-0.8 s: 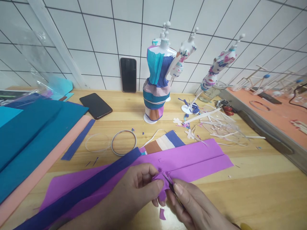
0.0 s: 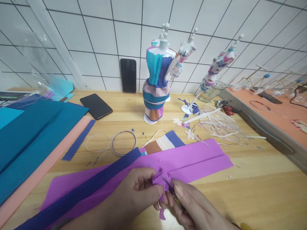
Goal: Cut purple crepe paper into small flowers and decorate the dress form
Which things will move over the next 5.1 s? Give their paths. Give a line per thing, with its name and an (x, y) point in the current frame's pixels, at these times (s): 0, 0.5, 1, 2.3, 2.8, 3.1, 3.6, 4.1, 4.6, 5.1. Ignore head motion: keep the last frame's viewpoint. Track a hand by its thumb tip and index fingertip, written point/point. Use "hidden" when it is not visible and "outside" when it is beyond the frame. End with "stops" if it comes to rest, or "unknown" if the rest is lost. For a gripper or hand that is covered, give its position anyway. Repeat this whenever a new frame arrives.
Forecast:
left hand: (167, 191)/(168, 200) (164, 195)/(165, 201) (163, 195)/(166, 201) (166, 184)/(165, 194) (164, 183)/(160, 196) (165, 184)/(164, 196) (165, 184)/(164, 196) (165, 183)/(162, 192) (164, 185)/(160, 194) (164, 187)/(161, 195)
right hand: (175, 187)/(163, 211) (177, 185)/(158, 210) (177, 186)/(160, 212) (179, 181)/(162, 206) (175, 177)/(168, 204) (176, 177)/(170, 205) (176, 180)/(169, 206) (172, 186)/(165, 209) (174, 184)/(166, 212) (173, 183)/(167, 217)

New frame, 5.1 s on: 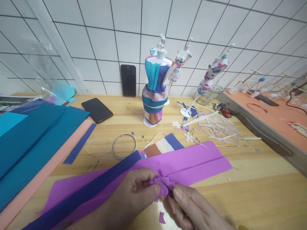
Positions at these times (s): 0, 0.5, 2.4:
right hand: (172, 186)/(167, 220) (174, 195)/(165, 213) (176, 192)/(167, 219)

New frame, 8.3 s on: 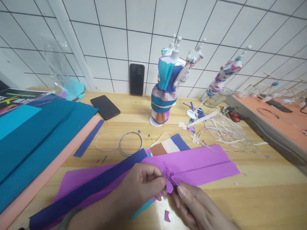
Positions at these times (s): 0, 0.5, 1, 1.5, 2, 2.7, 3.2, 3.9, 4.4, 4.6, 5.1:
small purple crepe paper piece: (169, 182) (169, 182) (169, 183) (170, 184) (171, 185) (173, 186) (174, 188) stops
left hand: (168, 181)/(167, 192) (170, 188)/(169, 194) (170, 189)/(169, 195) (169, 185)/(164, 193) (170, 188)/(166, 195) (171, 184)/(168, 195) (174, 186)/(169, 198) (179, 188)/(173, 196) (179, 184)/(173, 196) stops

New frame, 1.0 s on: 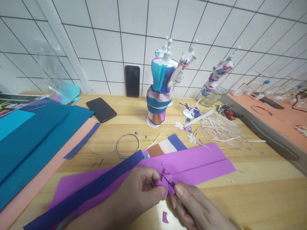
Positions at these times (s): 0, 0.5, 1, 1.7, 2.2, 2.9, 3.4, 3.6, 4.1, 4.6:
small purple crepe paper piece: (166, 184) (167, 186) (168, 186) (170, 187) (171, 189) (171, 190) (172, 188) (172, 188) (173, 189) (173, 190)
left hand: (167, 190)/(166, 196) (165, 186)/(161, 195) (167, 189)/(163, 197) (168, 185)/(165, 197) (171, 187)/(166, 199) (176, 189)/(170, 197) (175, 185)/(169, 197) (175, 185)/(170, 197) (176, 186)/(170, 199) (175, 187)/(170, 200)
right hand: (177, 185)/(168, 198) (174, 183)/(174, 210) (179, 183)/(169, 212) (174, 187)/(169, 212) (176, 186)/(158, 198) (177, 183)/(156, 203) (180, 182)/(158, 204) (181, 180)/(159, 204) (180, 182)/(157, 202) (182, 183)/(160, 209)

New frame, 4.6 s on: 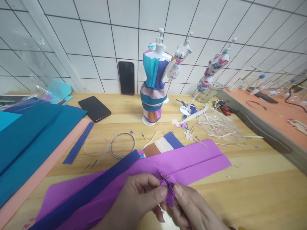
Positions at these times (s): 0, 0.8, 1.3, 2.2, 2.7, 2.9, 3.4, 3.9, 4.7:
small purple crepe paper piece: (169, 190) (169, 192) (168, 193) (170, 195) (169, 196) (169, 196) (169, 196) (170, 198) (167, 200)
left hand: (170, 188)/(166, 200) (171, 189)/(166, 200) (172, 191)/(165, 198) (170, 194)/(165, 202) (169, 193)/(165, 202) (170, 194)/(164, 202) (172, 193)/(164, 200) (174, 196)/(166, 202) (169, 198)/(162, 201)
right hand: (177, 184)/(156, 210) (173, 184)/(150, 195) (179, 185)/(154, 216) (179, 187)/(161, 221) (176, 198)/(155, 205) (176, 202)/(156, 204) (175, 191)/(157, 194) (175, 208)/(158, 209) (176, 185)/(178, 212)

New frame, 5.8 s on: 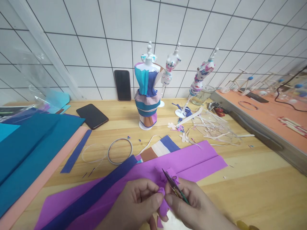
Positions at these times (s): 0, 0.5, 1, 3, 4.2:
small purple crepe paper piece: (163, 202) (161, 200) (161, 206) (161, 211) (161, 204)
small thread snips: (176, 188) (170, 197) (166, 201) (163, 202) (166, 196)
left hand: (167, 196)/(163, 204) (165, 190)/(159, 200) (164, 197)/(159, 203) (164, 203)/(160, 207) (164, 197)/(164, 203)
right hand: (159, 196)/(169, 206) (171, 190)/(174, 218) (170, 210)/(156, 219) (165, 201)/(168, 223) (165, 203)/(163, 211)

